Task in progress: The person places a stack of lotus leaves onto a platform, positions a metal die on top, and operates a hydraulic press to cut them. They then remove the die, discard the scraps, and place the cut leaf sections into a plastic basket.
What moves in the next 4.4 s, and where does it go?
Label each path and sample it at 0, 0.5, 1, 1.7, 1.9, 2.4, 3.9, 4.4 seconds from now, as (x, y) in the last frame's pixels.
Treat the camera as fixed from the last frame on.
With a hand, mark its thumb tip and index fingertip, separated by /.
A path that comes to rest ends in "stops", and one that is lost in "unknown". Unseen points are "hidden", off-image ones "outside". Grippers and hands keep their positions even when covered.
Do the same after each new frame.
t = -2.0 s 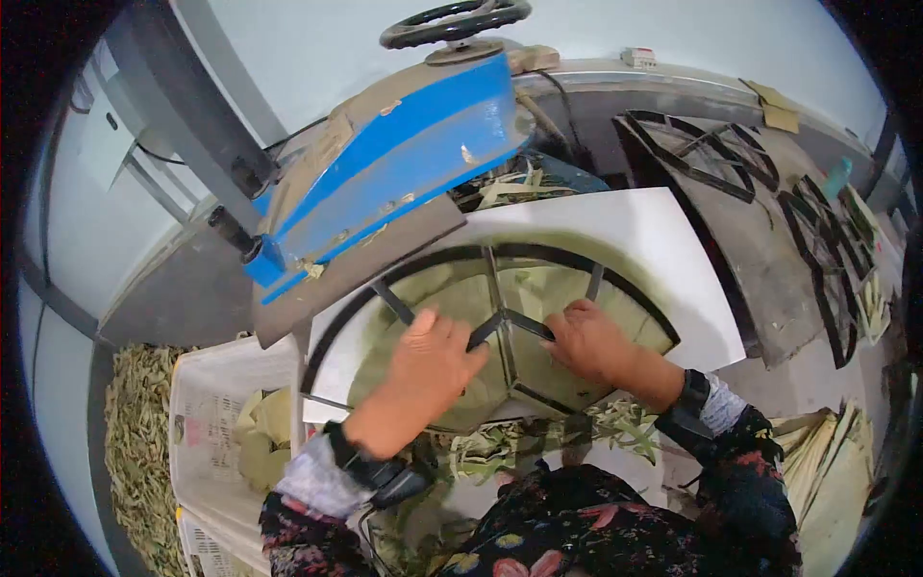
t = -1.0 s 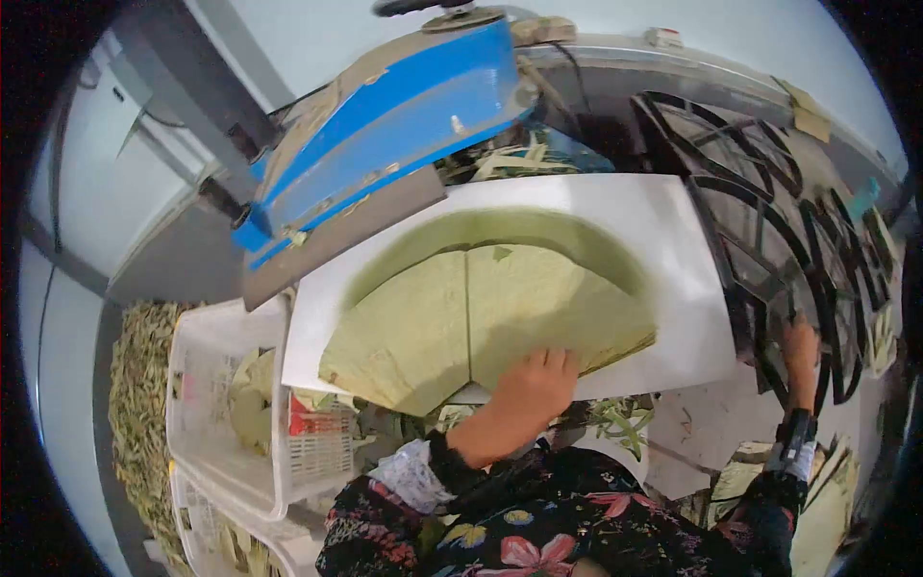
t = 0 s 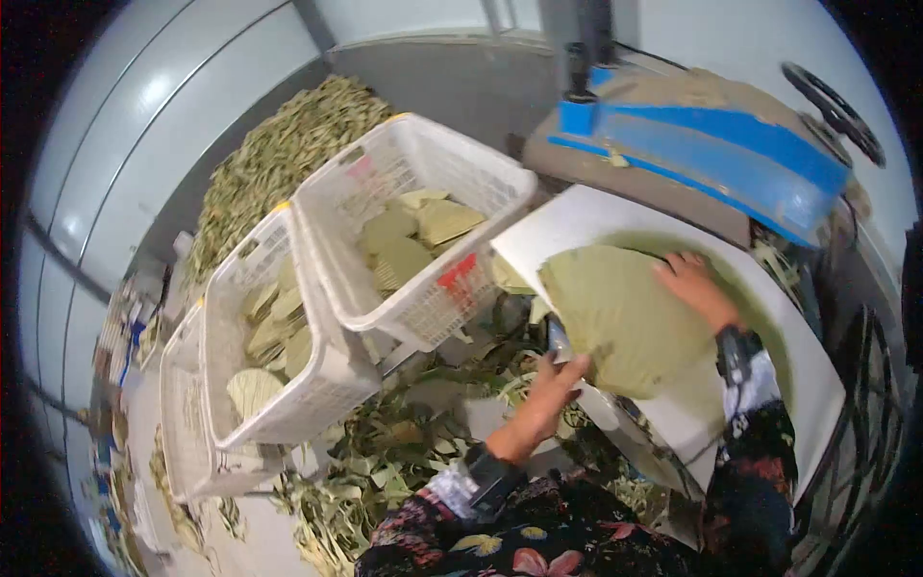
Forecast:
stack of cut leaf sections: (623, 314) (581, 304) (402, 186) (401, 259) stops
left hand: (581, 360)/(567, 354) (483, 318)/(474, 286) (345, 187)/(344, 175) (369, 265)/(369, 255) (391, 240)/(394, 222) (538, 525)/(559, 524) outside unknown
right hand: (660, 272)/(668, 257) (611, 302)/(617, 282) (595, 307)/(610, 283) (603, 308)/(611, 283) (579, 322)/(597, 301) outside unknown

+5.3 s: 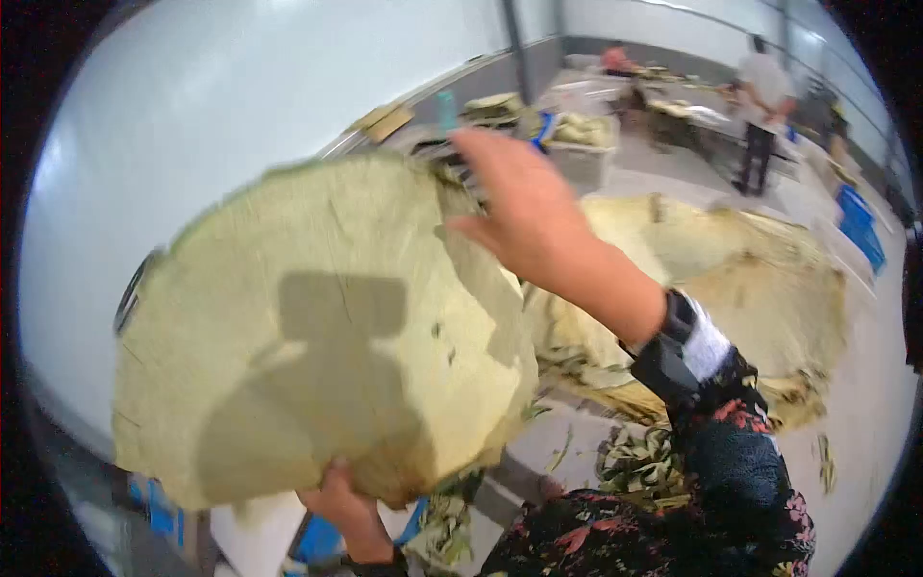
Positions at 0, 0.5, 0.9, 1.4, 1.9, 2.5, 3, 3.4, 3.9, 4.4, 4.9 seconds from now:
stack of large folded lotus leaves: (325, 332) (216, 384) (185, 429) (210, 418) (261, 381) (249, 373) (256, 380) (308, 437) (300, 436) stops
left hand: (338, 453)/(302, 433) (268, 513)/(228, 512) outside/(225, 556) outside/(207, 558) (244, 532)/(229, 523) (231, 511)/(218, 510) (242, 517)/(229, 516) (252, 544)/(245, 535) (239, 528)/(237, 530) (322, 487)/(290, 460) (317, 483)/(293, 464)
right hand: (463, 212)/(461, 136) (390, 404)/(351, 419) (321, 384)/(297, 391) (272, 373)/(270, 361) (329, 330)/(321, 325) (303, 321)/(294, 313) (316, 313)/(306, 313) (323, 357)/(326, 346) (309, 383)/(308, 366) (316, 383)/(324, 360) (414, 245)/(421, 229)

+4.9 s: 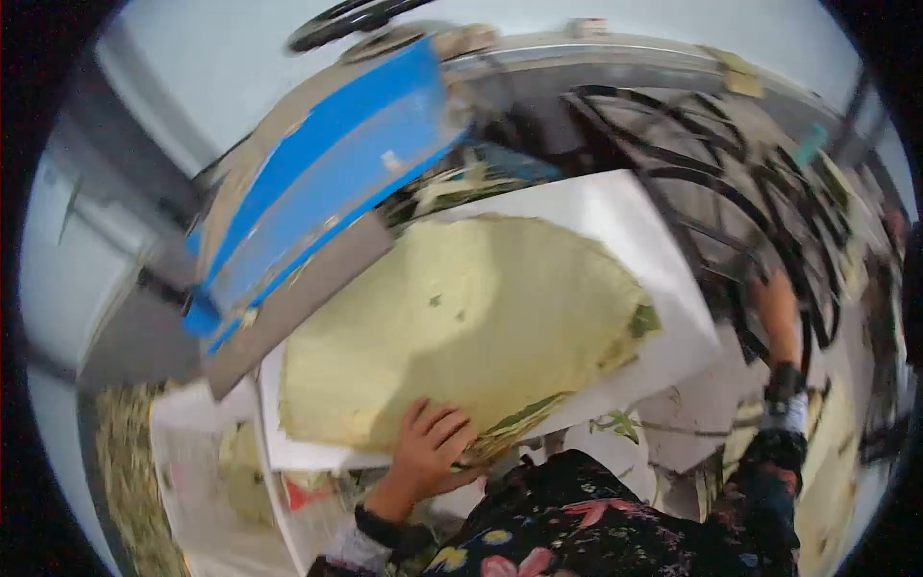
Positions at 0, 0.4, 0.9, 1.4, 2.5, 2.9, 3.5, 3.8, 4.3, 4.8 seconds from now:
fan-shaped black metal die: (731, 257) (701, 221) (461, 338) (447, 329) (452, 317) (439, 327) (439, 316) stops
stack of large folded lotus leaves: (461, 332) (450, 335) (450, 335) (450, 335) (450, 335) (450, 335) (450, 335) (449, 333) (445, 336) (439, 341)
left hand: (476, 461)/(467, 426) (480, 464)/(475, 427) (473, 470)/(473, 436) (474, 471)/(471, 431) (480, 468)/(466, 430) (464, 483)/(453, 452) (463, 499)/(464, 481) (466, 500)/(468, 487) (448, 482)/(445, 459) (425, 473)/(434, 448)
right hand: (757, 281)/(771, 271) (756, 284)/(760, 263) (522, 339)/(519, 315) (479, 329)/(480, 316) (478, 331)/(475, 321) (452, 353)/(444, 321) (460, 454)/(459, 429) (461, 469)/(454, 443) (454, 445)/(455, 427) (438, 424)/(458, 415)

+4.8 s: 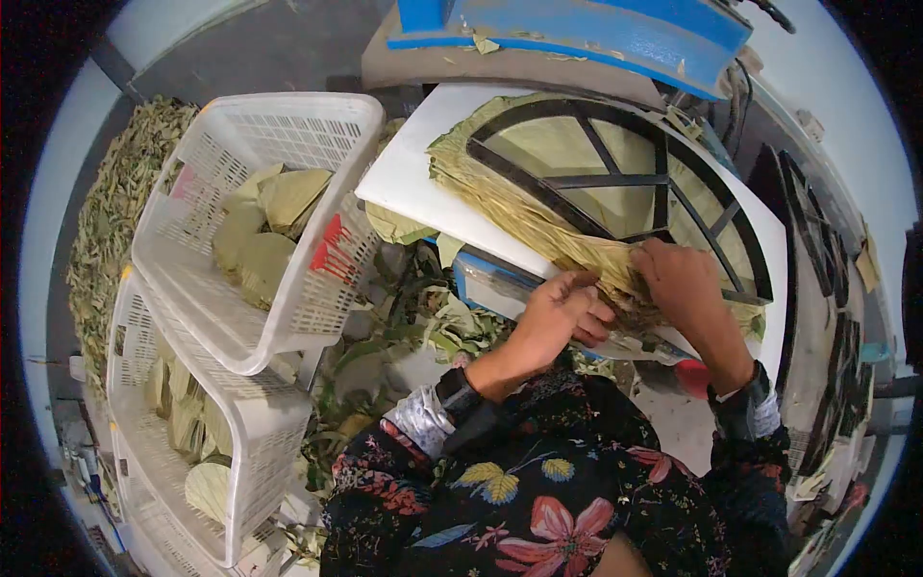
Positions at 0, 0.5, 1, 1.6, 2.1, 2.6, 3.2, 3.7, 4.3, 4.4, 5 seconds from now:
stack of large folded lotus leaves: (609, 209) (609, 213) (613, 213) (612, 209) (612, 205) (617, 198) (615, 202) (703, 222) (694, 243) (693, 241) (709, 248)
left hand: (591, 292)/(595, 280) (579, 323)/(586, 309) (594, 296)/(600, 294) (594, 282)/(592, 293) (621, 267)/(623, 291) (626, 276)/(635, 283) (568, 298)/(582, 273) (687, 283)/(693, 255) (683, 291)/(690, 279) (686, 281)/(690, 276) (693, 283)/(698, 277)
right hand: (638, 256)/(651, 263) (622, 303)/(642, 274) (645, 272)/(657, 265) (653, 255)/(664, 258) (653, 253)/(663, 260) (634, 271)/(652, 267) (636, 293)/(648, 282) (671, 351)/(694, 320) (671, 367)/(683, 351) (672, 360)/(684, 341) (701, 339)/(693, 314)

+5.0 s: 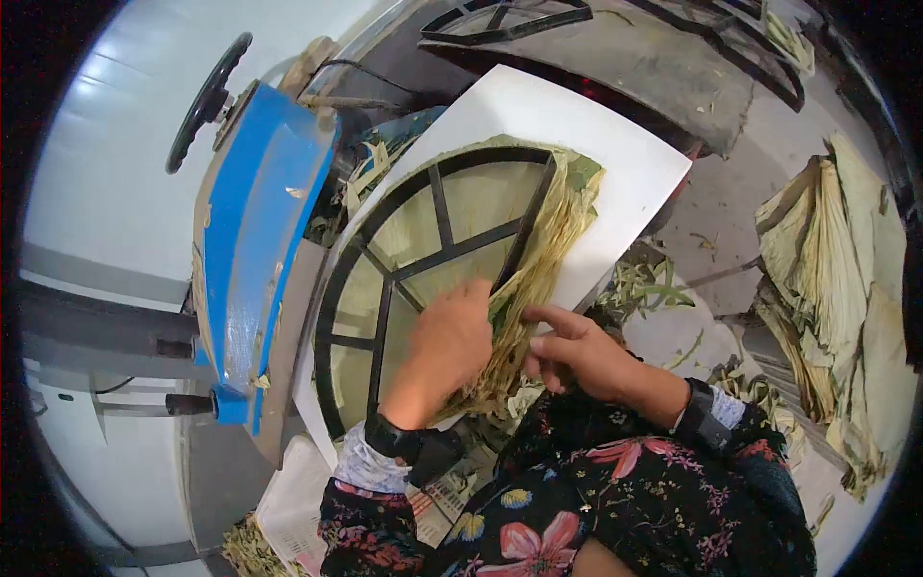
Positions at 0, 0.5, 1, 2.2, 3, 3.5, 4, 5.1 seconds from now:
fan-shaped black metal die: (407, 274) (407, 274) (407, 274) (407, 274) (392, 259) (390, 265) (397, 274) (404, 279)
stack of large folded lotus leaves: (447, 281) (458, 271) (456, 271) (458, 270) (466, 257) (442, 256) (429, 274) (440, 279)
left hand: (479, 314)/(480, 298) (487, 298)/(484, 285) (508, 317)/(489, 274) (496, 307)/(484, 270) (459, 288)/(451, 250) (455, 286)/(450, 253) (508, 302)/(482, 259) (502, 307)/(490, 267)
right hand: (534, 341)/(519, 313) (558, 328)/(548, 301) (536, 341)/(525, 304) (545, 328)/(538, 290) (524, 290)/(519, 288) (517, 199)/(511, 205) (540, 203)/(550, 222) (554, 251)/(546, 265)

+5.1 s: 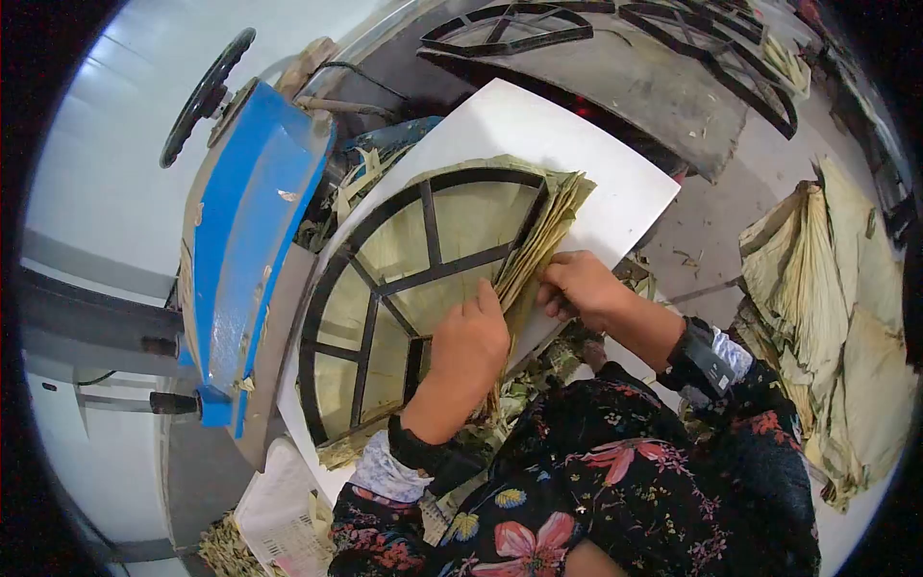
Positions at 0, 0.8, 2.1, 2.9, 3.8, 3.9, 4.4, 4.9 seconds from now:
fan-shaped black metal die: (395, 291) (372, 289) (354, 274) (354, 274) (354, 274) (354, 274) (354, 274) hidden
stack of large folded lotus leaves: (433, 296) (385, 298) (392, 292) (392, 292) (392, 292) (392, 292) (392, 292) hidden
blue hydraulic press swing arm: (249, 242) (249, 242) (241, 278) (270, 297) (282, 294) (282, 293) (289, 275) (331, 233)
left hand: (489, 323)/(480, 283) (501, 316)/(487, 266) (151, 420)/(166, 406) (162, 436)/(170, 419) (186, 433)/(192, 419) (186, 431)/(193, 418) (171, 458)/(188, 425) (189, 412)/(197, 386)
right hand: (542, 269)/(534, 282) (545, 262)/(545, 270) (471, 411)/(444, 402) (213, 424)/(227, 429) (260, 412)/(267, 425) (258, 410)/(265, 424) (259, 317)/(269, 325) (393, 76)/(393, 133)

